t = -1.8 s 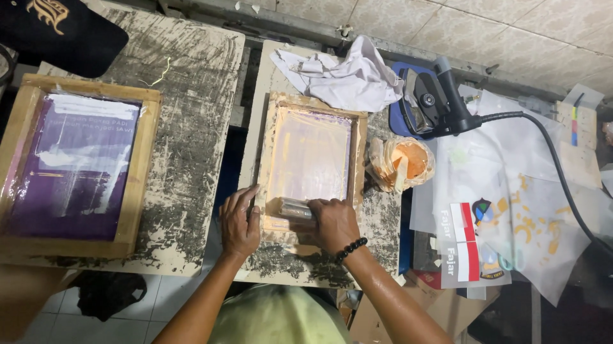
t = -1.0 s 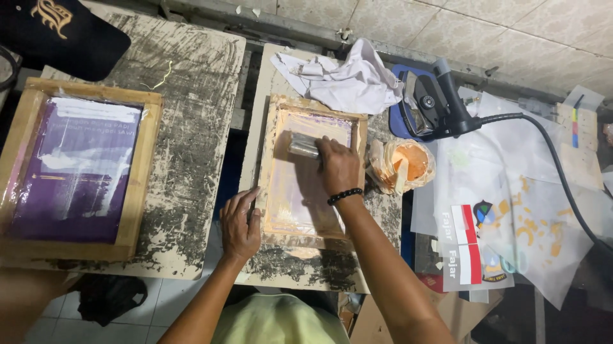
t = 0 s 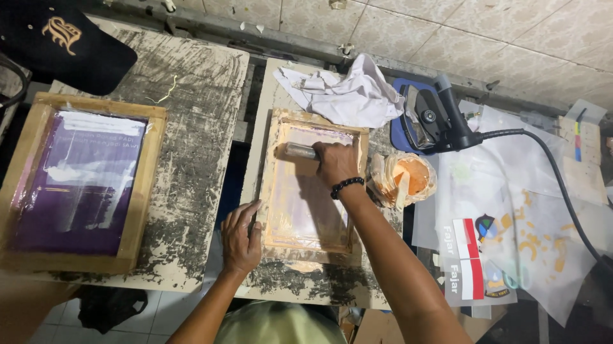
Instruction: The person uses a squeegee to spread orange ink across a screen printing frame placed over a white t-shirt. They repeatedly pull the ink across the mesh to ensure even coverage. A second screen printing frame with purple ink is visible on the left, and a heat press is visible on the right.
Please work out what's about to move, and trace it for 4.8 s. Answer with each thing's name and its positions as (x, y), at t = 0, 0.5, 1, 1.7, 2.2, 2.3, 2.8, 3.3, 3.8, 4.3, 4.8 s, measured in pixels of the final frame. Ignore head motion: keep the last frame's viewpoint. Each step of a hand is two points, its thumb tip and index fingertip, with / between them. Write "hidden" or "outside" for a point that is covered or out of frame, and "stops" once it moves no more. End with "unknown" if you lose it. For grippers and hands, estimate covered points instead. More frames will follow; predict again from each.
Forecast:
small metal-handled squeegee: (304, 152) (305, 196) (301, 195) (309, 187) (314, 141) (310, 133) (295, 195) (311, 163) (316, 158) (311, 177) (321, 145)
right hand: (323, 162)/(318, 159) (325, 205)/(319, 203) (319, 200)/(313, 197) (329, 194)/(322, 193) (332, 154)/(328, 148) (326, 144)/(321, 140) (313, 200)/(309, 201) (326, 171)/(319, 162) (336, 168)/(329, 166) (328, 183)/(325, 184) (338, 159)/(332, 152)

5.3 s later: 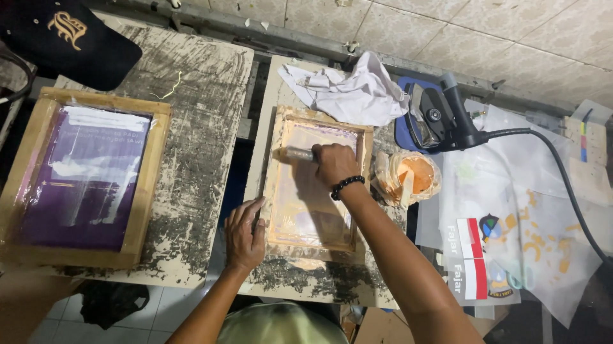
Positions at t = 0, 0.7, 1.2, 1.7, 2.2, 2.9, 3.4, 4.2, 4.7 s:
small metal-handled squeegee: (303, 155) (301, 227) (310, 159) (317, 141) (311, 184) (316, 129) (299, 181) (313, 226) (327, 170)
right hand: (323, 166)/(318, 160) (319, 228)/(313, 232) (324, 165)/(321, 154) (337, 150)/(331, 146) (332, 193)/(326, 190) (333, 146)/(330, 142) (320, 190)/(314, 189) (327, 212)/(326, 219) (344, 175)/(342, 176)

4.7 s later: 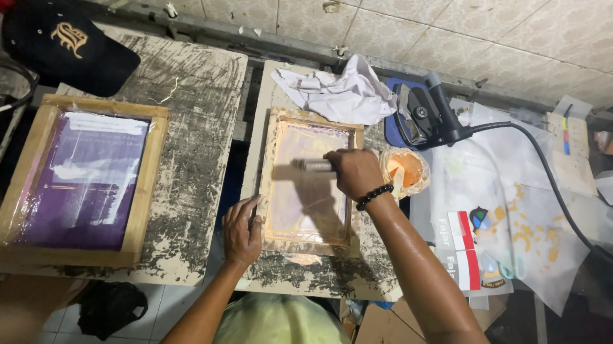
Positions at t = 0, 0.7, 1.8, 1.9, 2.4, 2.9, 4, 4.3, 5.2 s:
small metal-handled squeegee: (319, 165) (310, 160) (304, 207) (310, 176) (305, 184) (304, 146) (305, 172) (308, 136) (302, 154)
right hand: (335, 169)/(334, 171) (329, 167)/(322, 168) (325, 219)/(322, 217) (327, 193)/(327, 189) (325, 188)/(318, 184) (322, 154)/(316, 150) (326, 178)/(317, 175) (330, 145)/(318, 138) (319, 161)/(310, 149)

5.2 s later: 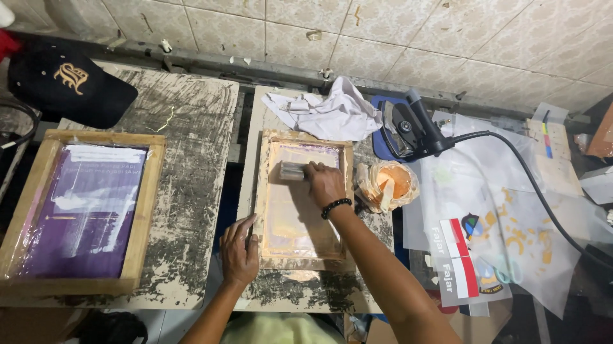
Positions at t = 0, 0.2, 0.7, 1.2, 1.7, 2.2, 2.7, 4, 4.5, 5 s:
small metal-handled squeegee: (296, 172) (295, 196) (302, 157) (300, 205) (296, 198) (297, 152) (284, 220) (305, 195) (302, 193) (307, 166)
right hand: (312, 178)/(302, 167) (312, 203)/(302, 192) (320, 166)/(312, 160) (319, 216)/(312, 209) (314, 202)/(304, 198) (313, 163)/(308, 154) (306, 223)/(298, 224) (322, 211)/(318, 204) (298, 216)/(302, 211) (323, 181)/(318, 172)

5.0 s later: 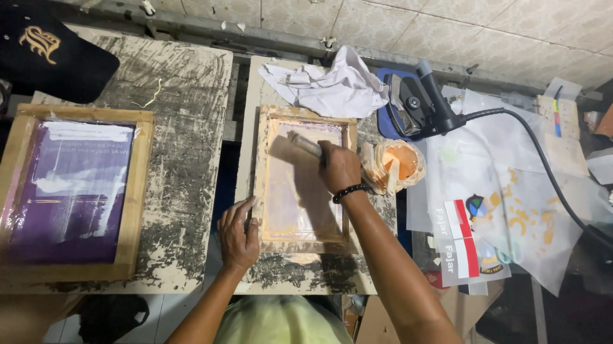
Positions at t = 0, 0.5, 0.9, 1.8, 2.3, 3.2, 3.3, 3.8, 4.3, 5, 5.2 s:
small metal-handled squeegee: (308, 145) (299, 163) (300, 143) (288, 147) (302, 145) (301, 154) (297, 178) (297, 124) (288, 194) (301, 164) (306, 131)
right hand: (325, 162)/(320, 152) (320, 167)/(311, 165) (319, 152)/(315, 149) (309, 156)/(303, 152) (321, 154)/(313, 150) (321, 166)/(314, 161) (318, 189)/(311, 184) (316, 139)/(311, 132) (309, 200)/(302, 199) (321, 170)/(314, 170) (325, 138)/(319, 134)

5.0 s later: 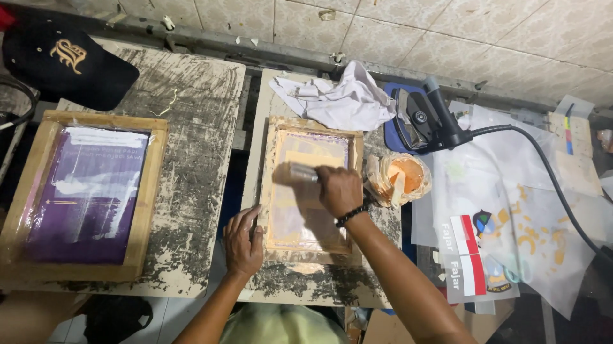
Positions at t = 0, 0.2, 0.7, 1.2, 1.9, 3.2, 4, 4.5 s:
small metal-handled squeegee: (306, 173) (312, 140) (302, 204) (302, 137) (308, 200) (305, 194) (295, 167) (307, 172)
right hand: (325, 179)/(319, 179) (331, 148)/(325, 143) (326, 213)/(319, 210) (321, 150)/(316, 144) (328, 204)/(323, 207) (327, 206)/(321, 200) (315, 179)/(310, 172) (325, 181)/(318, 176)

